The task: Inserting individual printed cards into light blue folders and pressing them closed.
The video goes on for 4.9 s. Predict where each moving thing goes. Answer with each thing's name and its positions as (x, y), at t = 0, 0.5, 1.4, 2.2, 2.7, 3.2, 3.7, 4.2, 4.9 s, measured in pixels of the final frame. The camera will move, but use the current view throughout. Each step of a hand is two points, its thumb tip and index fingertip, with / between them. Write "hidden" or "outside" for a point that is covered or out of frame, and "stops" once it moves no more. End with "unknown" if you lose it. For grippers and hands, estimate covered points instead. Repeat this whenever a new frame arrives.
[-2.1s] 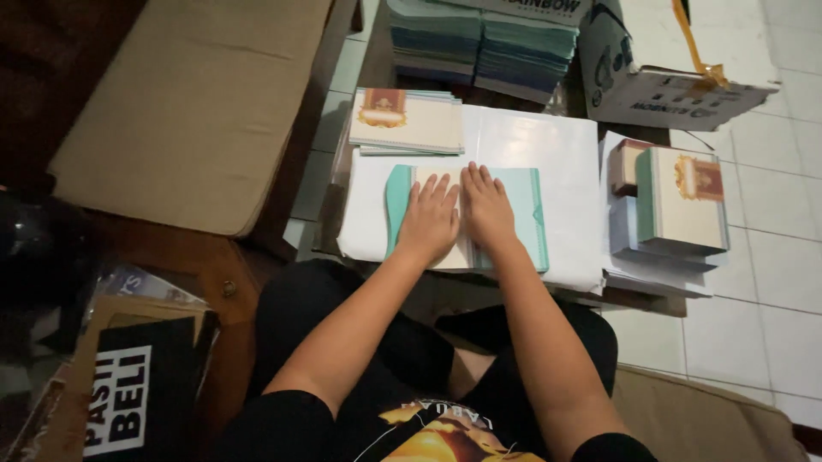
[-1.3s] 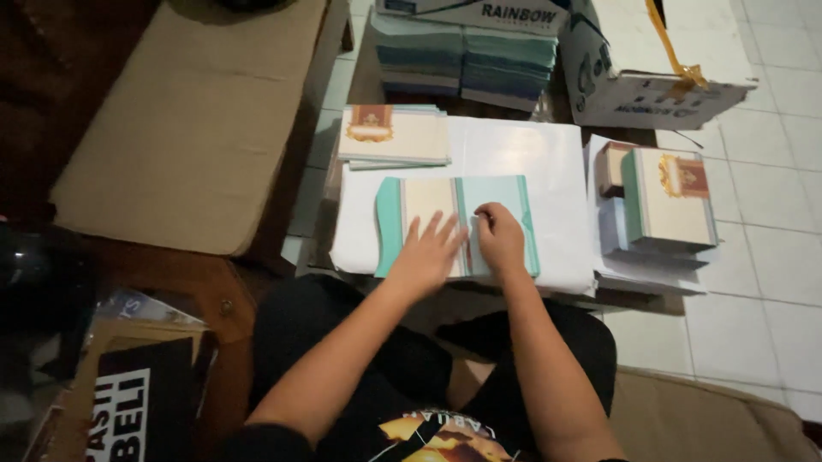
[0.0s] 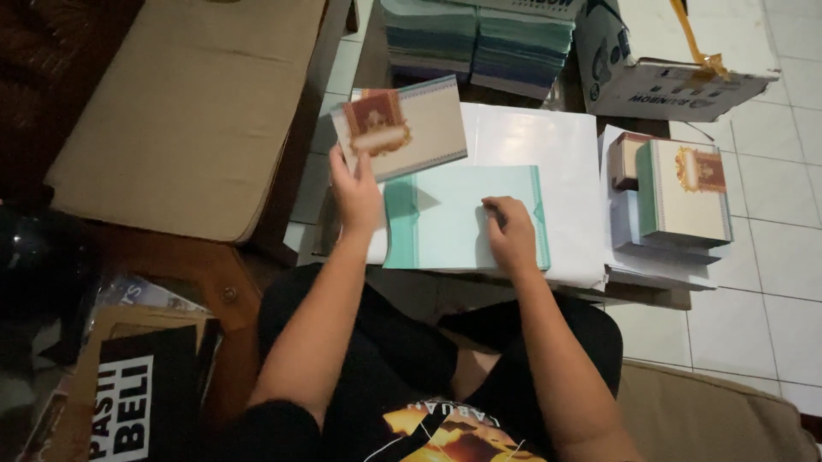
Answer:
printed cream and teal folding card: (401, 130) (395, 113) (402, 118) stops
printed cream and teal folding card: (465, 218) (465, 218) (465, 218) (470, 216) (456, 213) (437, 215) stops
left hand: (371, 155)/(353, 146) (399, 149)/(372, 125) (351, 124)/(346, 116) (481, 233)/(482, 207) (466, 215)/(470, 213) (447, 214)/(440, 178) (466, 203)/(479, 177) (466, 198)/(470, 172) (465, 196)/(475, 172)
right hand: (494, 217)/(484, 201) (492, 216)/(484, 200) (494, 216)/(486, 200) (522, 229)/(549, 217) (481, 261)/(481, 219) (480, 255)/(473, 231) (485, 258)/(473, 230) (483, 246)/(473, 214) (484, 246)/(471, 213)

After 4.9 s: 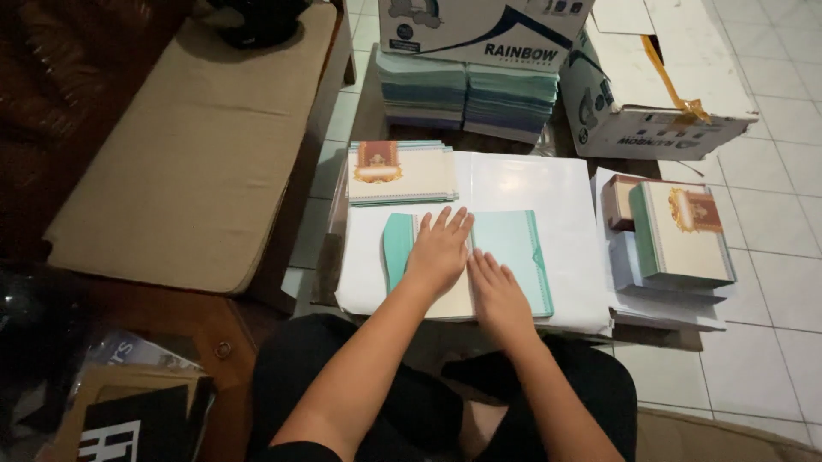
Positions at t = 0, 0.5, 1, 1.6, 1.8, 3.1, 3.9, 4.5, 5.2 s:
left hand: (461, 242)/(470, 218) (457, 241)/(465, 217) (463, 243)/(476, 223) (457, 243)/(466, 220) (451, 243)/(470, 226) (450, 247)/(447, 218) (454, 253)/(453, 229) (450, 254)/(451, 227) (443, 257)/(458, 238)
right hand: (482, 291)/(468, 258) (475, 249)/(465, 220) (479, 266)/(470, 233) (477, 309)/(479, 288) (476, 287)/(485, 273) (478, 286)/(476, 264) (479, 294)/(463, 263) (469, 270)/(457, 229) (479, 290)/(491, 247)

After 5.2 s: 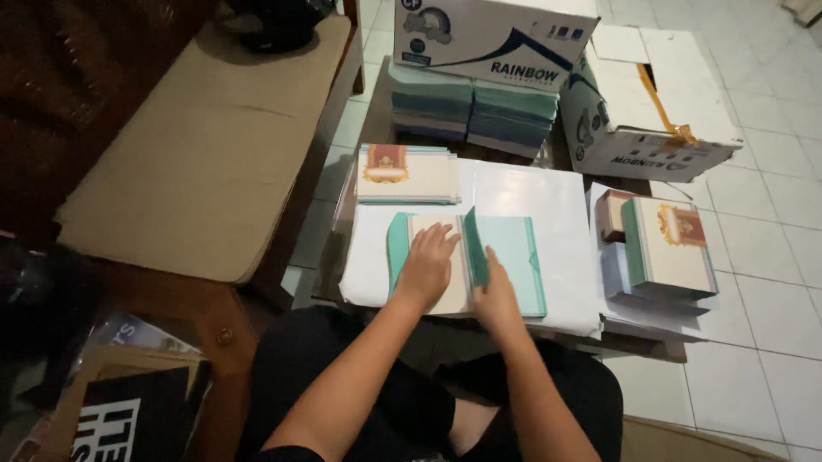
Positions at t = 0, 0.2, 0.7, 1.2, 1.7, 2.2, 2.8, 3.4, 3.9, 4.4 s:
printed cream and teal folding card: (443, 263) (446, 262) (438, 263) (437, 264) (437, 264) (440, 265) (441, 263) (441, 258) (413, 171) (417, 177)
left hand: (445, 256)/(458, 239) (457, 260)/(471, 250) (450, 256)/(462, 235) (452, 254)/(453, 231) (450, 254)/(451, 228) (453, 249)/(470, 228) (468, 300)/(477, 262) (441, 302)/(463, 291) (384, 171)/(367, 157) (437, 405)/(451, 387)
right hand: (477, 290)/(490, 249) (488, 283)/(490, 254) (466, 289)/(468, 265) (462, 291)/(464, 261) (455, 248)/(458, 222) (463, 322)/(465, 287) (491, 270)/(472, 253) (493, 268)/(479, 257) (488, 266)/(478, 258) (485, 265)/(477, 258)

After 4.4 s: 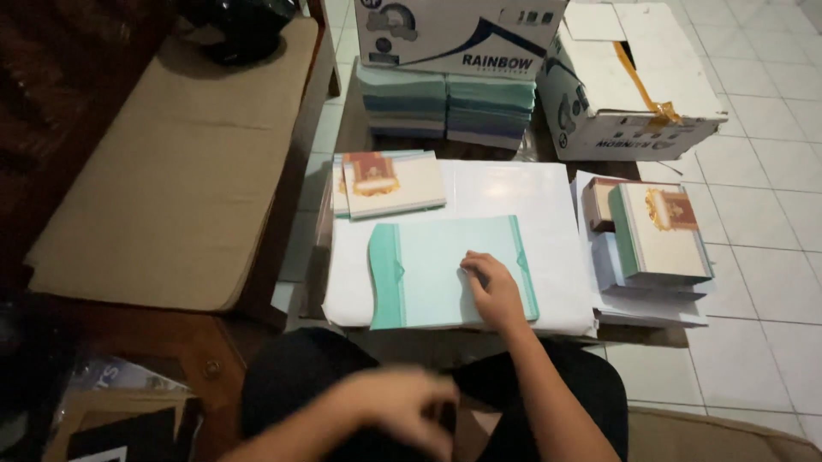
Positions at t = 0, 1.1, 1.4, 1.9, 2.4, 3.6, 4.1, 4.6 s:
printed cream and teal folding card: (450, 272) (450, 272) (450, 272) (448, 284) (416, 283) stops
left hand: (431, 425)/(445, 404) (463, 285)/(464, 256) (465, 287)/(462, 255) (468, 292)/(461, 259) (435, 256)/(437, 275) (446, 272)/(451, 243) (453, 256)/(456, 228) (449, 255)/(454, 229)
right hand: (471, 272)/(461, 266) (469, 278)/(460, 268) (476, 282)/(485, 266) (508, 288)/(533, 272) (439, 325)/(433, 285) (467, 303)/(454, 275) (467, 289)/(458, 259) (470, 300)/(458, 266)

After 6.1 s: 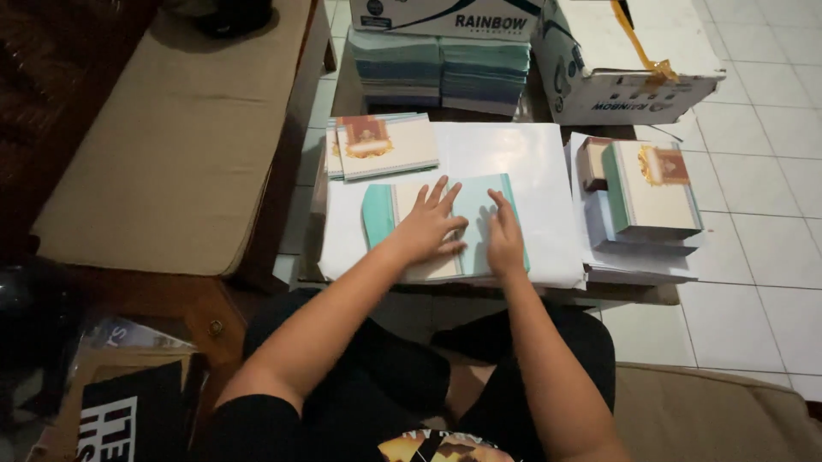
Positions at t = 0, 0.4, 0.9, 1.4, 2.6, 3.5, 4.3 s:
printed cream and teal folding card: (419, 231) (397, 240) (435, 218) (430, 230) (431, 232) (430, 231) (439, 230)
left hand: (461, 248)/(462, 225) (444, 252)/(452, 231) (402, 192)/(393, 182) (447, 220)/(453, 197) (448, 222)/(442, 193) (444, 218)/(441, 193) (441, 226)/(456, 202)
right hand: (494, 217)/(491, 193) (510, 214)/(504, 192) (499, 215)/(480, 204) (470, 246)/(450, 216) (463, 227)/(449, 193) (467, 246)/(454, 212) (489, 252)/(492, 215)

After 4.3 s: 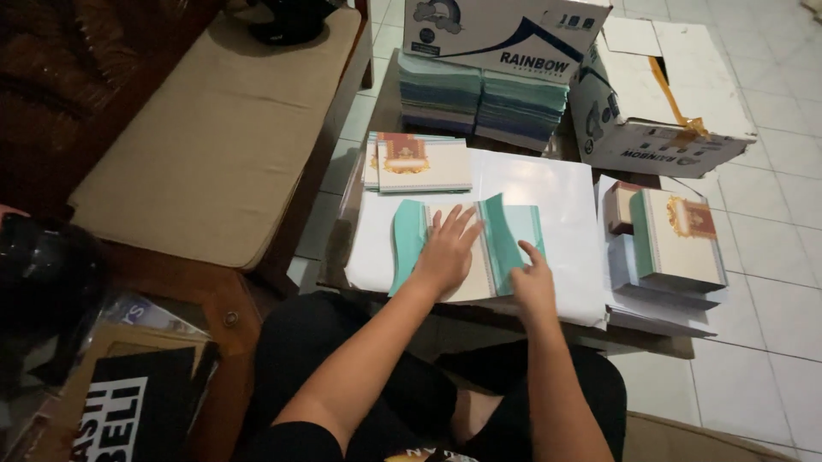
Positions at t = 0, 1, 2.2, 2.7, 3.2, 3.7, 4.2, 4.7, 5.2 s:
printed cream and teal folding card: (465, 250) (454, 253) (456, 253) (457, 252) (459, 253) (459, 251) (461, 250) (440, 159) (424, 156)
left hand: (468, 247)/(485, 226) (470, 247)/(473, 225) (476, 246)/(471, 216) (477, 242)/(469, 213) (466, 306)/(474, 274) (452, 300)/(462, 272) (459, 305)/(455, 273) (401, 183)/(401, 185) (407, 180)/(390, 164)
right hand: (512, 278)/(518, 243) (486, 279)/(484, 253) (479, 242)/(480, 212) (494, 278)/(489, 251) (499, 252)/(496, 238) (505, 250)/(497, 238) (515, 248)/(501, 237) stops

